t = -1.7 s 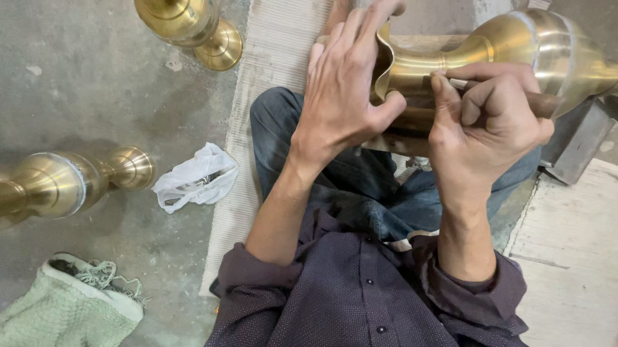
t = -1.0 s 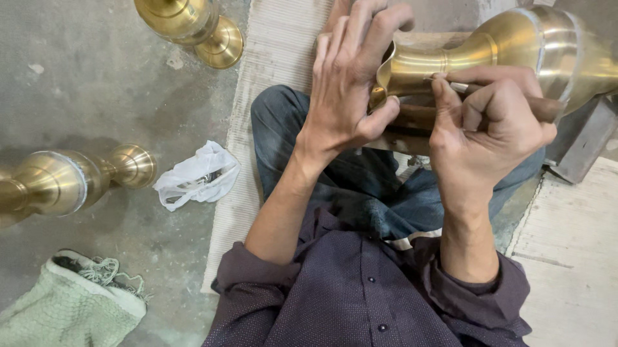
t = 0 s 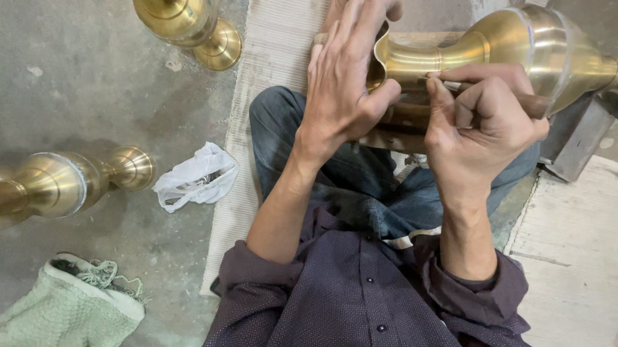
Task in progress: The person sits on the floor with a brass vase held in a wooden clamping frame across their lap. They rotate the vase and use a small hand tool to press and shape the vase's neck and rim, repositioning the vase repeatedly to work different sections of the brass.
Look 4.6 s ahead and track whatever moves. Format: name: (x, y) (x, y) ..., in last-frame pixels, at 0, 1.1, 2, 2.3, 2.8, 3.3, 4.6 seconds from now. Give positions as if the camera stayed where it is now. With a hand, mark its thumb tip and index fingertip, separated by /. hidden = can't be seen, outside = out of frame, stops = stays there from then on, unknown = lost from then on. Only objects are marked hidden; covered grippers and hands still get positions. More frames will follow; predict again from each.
brass vase body with flared foot: (544, 58) (461, 53) (437, 51) (417, 48) (427, 65) (341, 45) (349, 41)
brass vase neck with fluted rim: (400, 66) (324, 53) (316, 54) (299, 66) (327, 170) (408, 153) (456, 107)
small wooden-handled metal tool: (491, 94) (426, 187) (404, 179) (407, 180) (410, 186) (446, 199) (512, 133)
left hand: (387, 86)/(387, 20) (325, 72)/outside (326, 70)/(330, 33) (308, 88)/(301, 57) (346, 167)/(345, 135) (403, 148)/(408, 122) (298, 53)/(283, 51)
right hand: (431, 78)/(462, 132) (398, 185)/(411, 199) (376, 180)/(390, 191) (378, 182)/(387, 185) (380, 187)/(393, 188) (439, 201)/(432, 189) (468, 110)/(468, 115)

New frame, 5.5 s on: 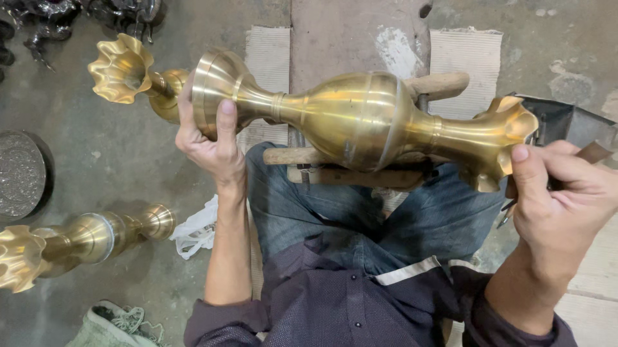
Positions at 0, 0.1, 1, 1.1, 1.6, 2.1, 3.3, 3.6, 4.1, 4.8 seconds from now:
brass vase body with flared foot: (352, 120) (357, 122) (353, 117) (355, 118) (344, 113) (346, 125) (357, 108) (356, 109) (359, 108) (364, 108)
brass vase neck with fluted rim: (488, 141) (492, 139) (480, 126) (482, 126) (479, 114) (481, 125) (485, 104) (488, 104) (491, 103) (495, 101)
small wooden-handled metal tool: (560, 176) (564, 175) (550, 132) (550, 131) (541, 147) (536, 170) (551, 120) (536, 146) (541, 136) (545, 140)
left hand: (229, 98)/(202, 72) (235, 112)/(207, 88) (315, 113)/(322, 77) (313, 116)/(321, 80) (320, 113)/(312, 86) (316, 123)/(311, 94) (324, 115)/(320, 85) (321, 116)/(321, 86) (323, 116)/(322, 85) (330, 113)/(323, 84)
right hand: (517, 145)/(511, 156) (528, 140)/(521, 145) (508, 110)/(512, 139) (515, 114)/(515, 141) (485, 130)/(495, 138) (477, 169)/(500, 163) (512, 128)/(518, 127) (492, 159)/(508, 130) (504, 144)/(518, 116) (496, 138)/(502, 133)

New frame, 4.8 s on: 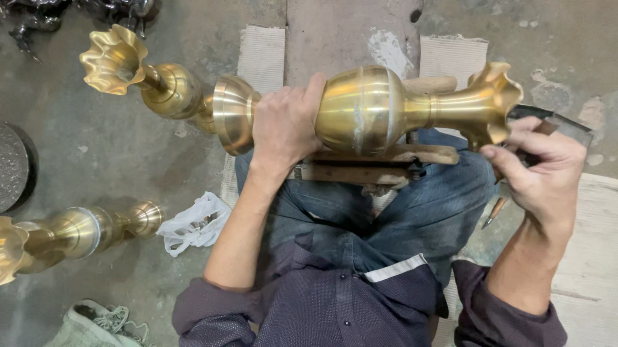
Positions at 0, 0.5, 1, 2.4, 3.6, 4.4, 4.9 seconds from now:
brass vase body with flared foot: (355, 111) (352, 108) (353, 109) (350, 105) (353, 120) (347, 126) (343, 128)
brass vase neck with fluted rim: (481, 108) (478, 107) (478, 109) (489, 258) hidden hidden hidden
small wooden-handled metal tool: (527, 147) (507, 147) (508, 149) (514, 275) (464, 119) (462, 116) (456, 121)
left hand: (322, 116)/(316, 86) (320, 116)/(315, 83) (314, 116)/(316, 86) (325, 117)/(310, 78) (311, 131)/(314, 91) (311, 133)/(308, 97) (307, 136)/(305, 100)
right hand: (481, 144)/(487, 139) (460, 140)/(472, 139) (464, 145)/(479, 148) (496, 249)/(506, 244) (429, 121)/(429, 97) (419, 143)/(423, 104) (421, 134)/(422, 110)

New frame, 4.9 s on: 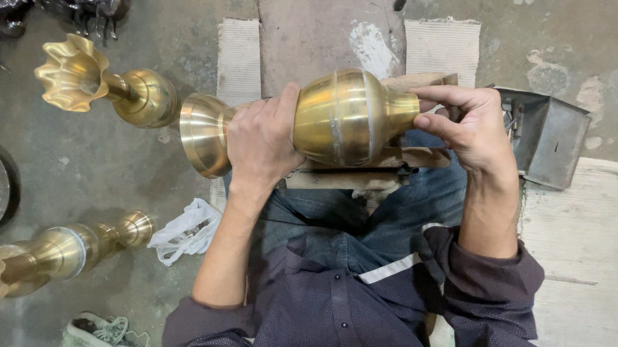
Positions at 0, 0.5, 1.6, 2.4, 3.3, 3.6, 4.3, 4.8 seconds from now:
small wooden-handled metal tool: (451, 104) (494, 107) (481, 104) (481, 108) (480, 114) (480, 111) (481, 116) (479, 117)
left hand: (300, 128)/(295, 92) (304, 130)/(295, 92) (303, 130)/(297, 92) (296, 130)/(288, 92) (292, 139)/(283, 101) (293, 125)/(287, 78) (294, 144)/(289, 95) (290, 144)/(287, 89)
right hand: (416, 120)/(416, 95) (460, 109)/(514, 52) (432, 104)/(474, 71) (438, 116)/(473, 99) (438, 117)/(481, 112) (439, 116)/(477, 116) (442, 121)/(483, 128) (440, 121)/(485, 127)

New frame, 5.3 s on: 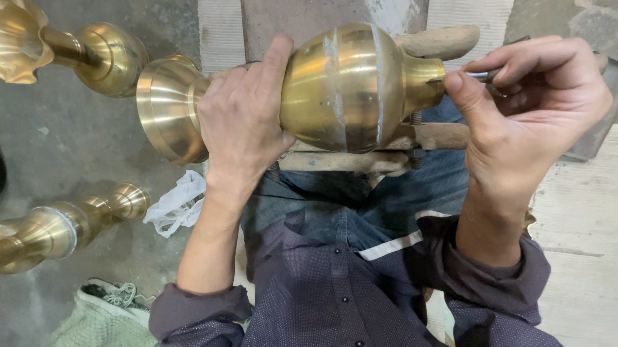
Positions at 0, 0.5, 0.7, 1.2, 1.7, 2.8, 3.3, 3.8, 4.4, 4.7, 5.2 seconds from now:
left hand: (282, 107)/(284, 37) (292, 105)/(286, 35) (285, 111)/(285, 39) (285, 110)/(286, 40) (287, 111)/(287, 42) (279, 113)/(285, 31) (289, 90)/(283, 30) (283, 106)/(287, 29) (278, 111)/(285, 28) (288, 89)/(282, 32) (280, 113)/(288, 38)

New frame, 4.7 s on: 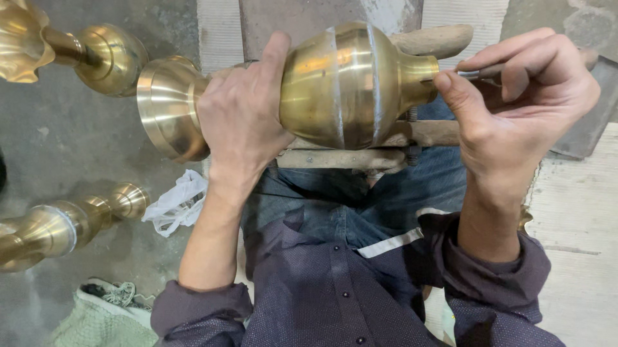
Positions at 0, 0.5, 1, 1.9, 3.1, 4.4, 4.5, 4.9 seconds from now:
left hand: (287, 90)/(281, 33) (279, 113)/(286, 38) (280, 106)/(284, 45) (284, 111)/(288, 47) (279, 112)/(282, 32) (292, 90)/(277, 41) (299, 91)/(279, 42) (291, 104)/(284, 49)
right hand: (448, 75)/(498, 96) (450, 77)/(500, 93) (443, 73)/(494, 72) (448, 74)/(502, 90) (444, 75)/(498, 91) (438, 71)/(486, 88) (440, 72)/(489, 88) (440, 70)/(493, 92)

